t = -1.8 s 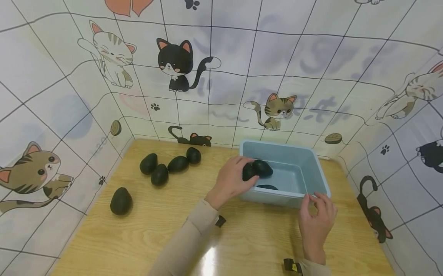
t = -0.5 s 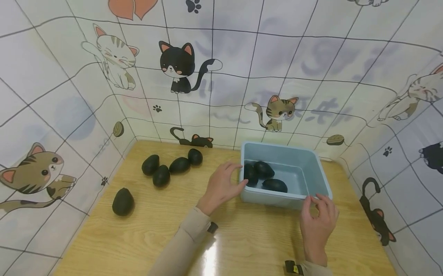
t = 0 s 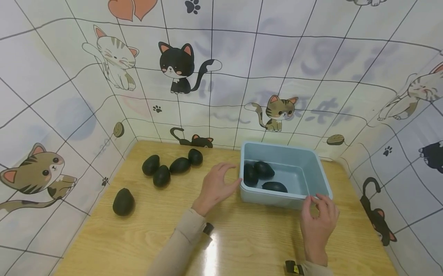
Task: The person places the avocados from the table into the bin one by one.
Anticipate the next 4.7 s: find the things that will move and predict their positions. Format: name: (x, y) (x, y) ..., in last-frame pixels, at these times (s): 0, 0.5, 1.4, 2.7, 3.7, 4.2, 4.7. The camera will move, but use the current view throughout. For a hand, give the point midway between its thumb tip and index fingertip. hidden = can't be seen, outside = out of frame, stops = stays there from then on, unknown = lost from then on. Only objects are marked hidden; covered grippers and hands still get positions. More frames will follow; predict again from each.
left hand: (241, 173) (234, 175) (222, 177) (202, 181) (190, 182) (184, 184) (178, 185)

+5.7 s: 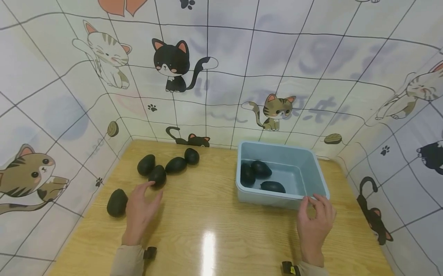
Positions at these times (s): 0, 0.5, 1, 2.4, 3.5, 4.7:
dark green avocado: (117, 202) (117, 202) (118, 201) (118, 200) (121, 201) (127, 187)
left hand: (159, 188) (144, 185) (131, 186) (124, 193) (128, 197) (134, 183)

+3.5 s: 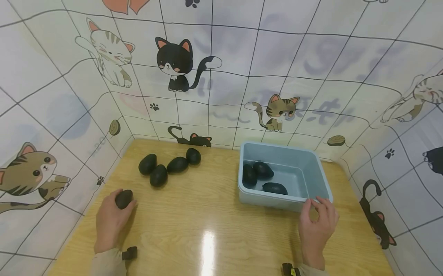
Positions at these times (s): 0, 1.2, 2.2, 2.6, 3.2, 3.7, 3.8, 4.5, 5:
dark green avocado: (123, 200) (128, 187) (147, 178) (153, 177) (164, 174) (176, 168) (179, 168) (199, 164) (213, 165)
left hand: (130, 196) (135, 183) (153, 174) (159, 172) (172, 170) (184, 164) (187, 164) (208, 160) (223, 162)

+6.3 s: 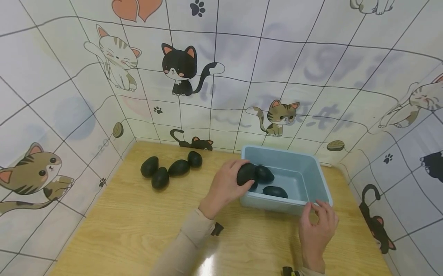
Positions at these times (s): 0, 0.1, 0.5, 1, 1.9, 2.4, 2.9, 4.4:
dark green avocado: (245, 174) (247, 174) (253, 176) (258, 175) (262, 184) (264, 188) stops
left hand: (253, 172) (255, 172) (260, 174) (266, 173) (274, 171) (268, 171) (261, 170) (242, 171)

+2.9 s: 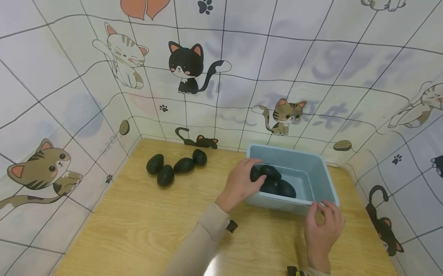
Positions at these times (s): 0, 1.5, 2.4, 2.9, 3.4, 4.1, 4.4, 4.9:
left hand: (267, 170) (247, 170) (234, 175) (228, 176) (222, 177) (206, 175) (202, 175) (189, 175)

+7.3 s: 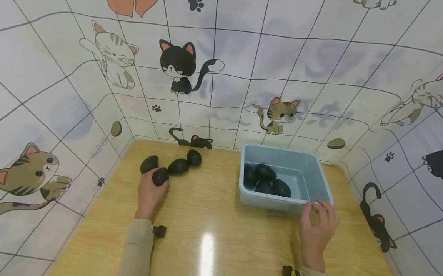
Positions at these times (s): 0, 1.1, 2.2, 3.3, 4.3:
dark green avocado: (160, 177) (162, 172) (169, 171) (183, 171) (196, 172)
left hand: (165, 175) (168, 169) (177, 167) (190, 168) (204, 170)
right hand: (313, 204) (313, 204) (322, 199) (318, 195) (289, 199)

